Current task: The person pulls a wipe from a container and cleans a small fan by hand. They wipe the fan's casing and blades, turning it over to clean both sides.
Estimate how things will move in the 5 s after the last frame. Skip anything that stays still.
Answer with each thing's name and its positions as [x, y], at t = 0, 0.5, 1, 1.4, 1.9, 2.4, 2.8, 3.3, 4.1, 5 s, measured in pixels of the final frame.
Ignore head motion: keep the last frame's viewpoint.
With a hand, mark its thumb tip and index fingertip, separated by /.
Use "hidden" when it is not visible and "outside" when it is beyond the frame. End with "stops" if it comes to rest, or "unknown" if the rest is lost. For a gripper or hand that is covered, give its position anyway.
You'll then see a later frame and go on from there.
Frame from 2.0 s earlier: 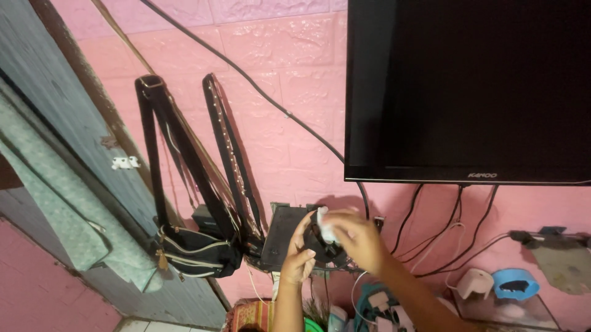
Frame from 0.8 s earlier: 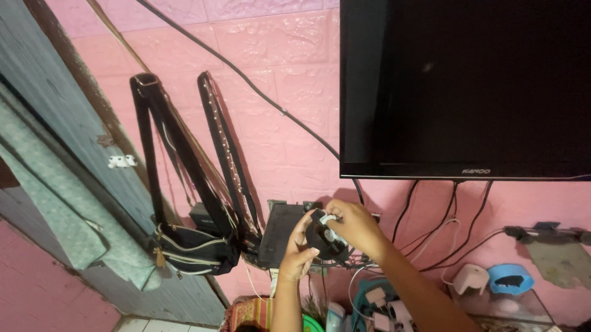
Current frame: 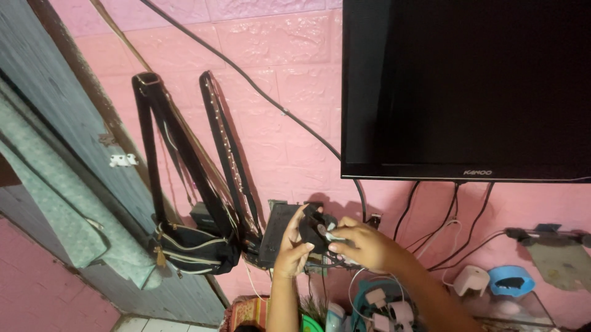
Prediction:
crumpled white wipe: [332, 232] [345, 235] [334, 241] [332, 242] [330, 238] [329, 242] [354, 236] [336, 225] [343, 221] [332, 205]
left hand: [315, 245]/[309, 205] [314, 246]/[307, 204] [316, 244]/[309, 204] [318, 244]/[310, 204] [316, 241]/[306, 203] [318, 244]/[307, 204] [316, 244]/[308, 204] [310, 238]/[307, 205] [310, 235]/[310, 204] [300, 214]/[318, 210]
right hand: [330, 248]/[330, 240] [343, 222]/[342, 226] [332, 257]/[329, 241] [333, 255]/[330, 245] [335, 248]/[328, 238] [334, 250]/[327, 243] [345, 227]/[339, 233] [340, 227]/[335, 211] [339, 213]/[336, 207] [332, 212]/[332, 200]

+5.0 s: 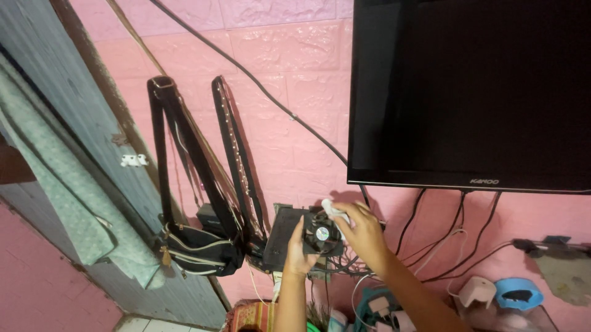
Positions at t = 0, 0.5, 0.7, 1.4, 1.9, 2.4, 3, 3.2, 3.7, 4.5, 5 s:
small black cooling fan: [323, 233] [327, 229] [330, 225] [327, 225] [330, 227] [328, 223] [329, 222] [330, 224] [331, 223] [324, 222] [327, 220]
crumpled white wipe: [334, 210] [338, 211] [340, 205] [338, 213] [334, 210] [335, 207] [336, 207] [336, 208] [336, 207] [352, 213] [332, 209]
left hand: [302, 219]/[320, 215] [302, 214]/[318, 216] [303, 216]/[314, 217] [312, 212]/[319, 206] [321, 214]/[321, 211] [324, 211]/[320, 205] [323, 213]/[322, 208] [322, 212]/[316, 206] [324, 212]/[318, 206] [311, 211]/[313, 207] [315, 209]/[311, 207]
right hand: [335, 218]/[335, 205] [336, 217]/[339, 203] [340, 211]/[342, 199] [340, 219]/[339, 212] [333, 218]/[330, 214] [338, 222]/[334, 209] [340, 221]/[333, 205] [340, 221]/[332, 210] [342, 214]/[334, 211] [349, 217]/[350, 205] [341, 217]/[332, 209]

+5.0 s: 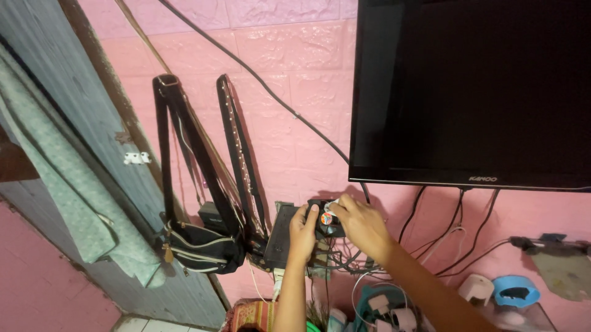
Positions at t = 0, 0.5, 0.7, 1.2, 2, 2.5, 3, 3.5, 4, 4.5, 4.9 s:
crumpled white wipe: [332, 207] [338, 220] [340, 222] [323, 225] [324, 227] [320, 219] [339, 207] [334, 222] [325, 239] [330, 238] [331, 238]
left hand: [315, 208]/[311, 206] [312, 207]/[319, 207] [315, 209]/[322, 207] [305, 209]/[321, 211] [315, 209]/[324, 211] [307, 212]/[321, 210] [301, 209]/[309, 205] [305, 206]/[316, 208] [309, 205]/[318, 212] [308, 209]/[317, 212] [305, 205]/[315, 216]
right hand: [341, 215]/[332, 206] [351, 230]/[338, 222] [350, 231]/[343, 225] [328, 228]/[321, 219] [331, 236]/[322, 229] [325, 222]/[314, 209] [345, 211]/[339, 200] [340, 230]/[332, 219] [327, 246]/[329, 244] [341, 247]/[328, 242] [338, 249]/[332, 237]

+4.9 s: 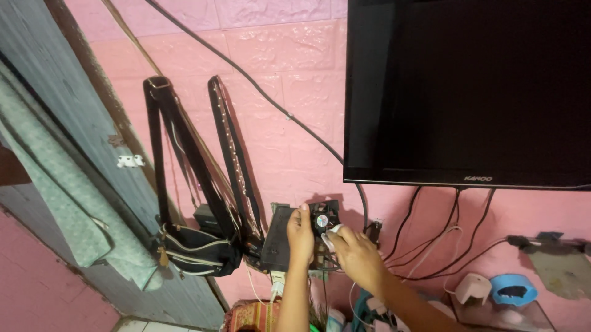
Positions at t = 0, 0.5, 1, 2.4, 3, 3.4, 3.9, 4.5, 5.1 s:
small black cooling fan: [323, 220] [324, 222] [329, 225] [328, 222] [328, 226] [326, 227] [328, 222] [344, 226] [348, 231]
crumpled white wipe: [330, 237] [330, 232] [324, 211] [346, 191] [335, 209] [341, 210] [344, 213] [358, 213] [366, 211]
left hand: [303, 205]/[313, 215] [305, 208]/[316, 212] [312, 207]/[323, 213] [313, 200]/[323, 211] [314, 204]/[323, 213] [314, 208]/[322, 211] [340, 227]/[332, 215] [357, 234]/[344, 212] [349, 258]/[340, 206]
right hand: [337, 248]/[331, 236] [332, 241]/[331, 235] [331, 214]/[333, 211] [341, 189]/[344, 179] [339, 209]/[332, 204] [346, 211]/[338, 206] [347, 213]/[342, 205] [349, 218]/[350, 208] [366, 217]/[364, 213]

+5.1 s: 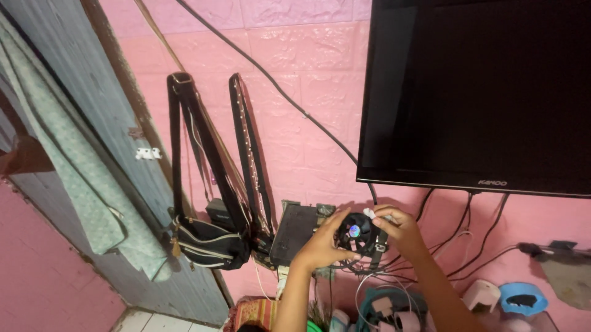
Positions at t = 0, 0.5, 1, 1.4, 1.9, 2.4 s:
small black cooling fan: [356, 233] [352, 227] [343, 215] [338, 230] [321, 224] [303, 211]
crumpled white wipe: [375, 215] [375, 218] [364, 211] [354, 227] [329, 203] [322, 202]
left hand: [357, 260]/[349, 208] [355, 247]/[341, 208] [351, 239]/[329, 201] [336, 257]/[332, 213] [320, 247]/[316, 204] [318, 225]/[283, 211]
right hand: [375, 220]/[372, 217] [378, 223]/[377, 211] [371, 214]/[363, 206] [337, 249]/[342, 208] [323, 208]/[331, 205] [320, 186]/[317, 192]

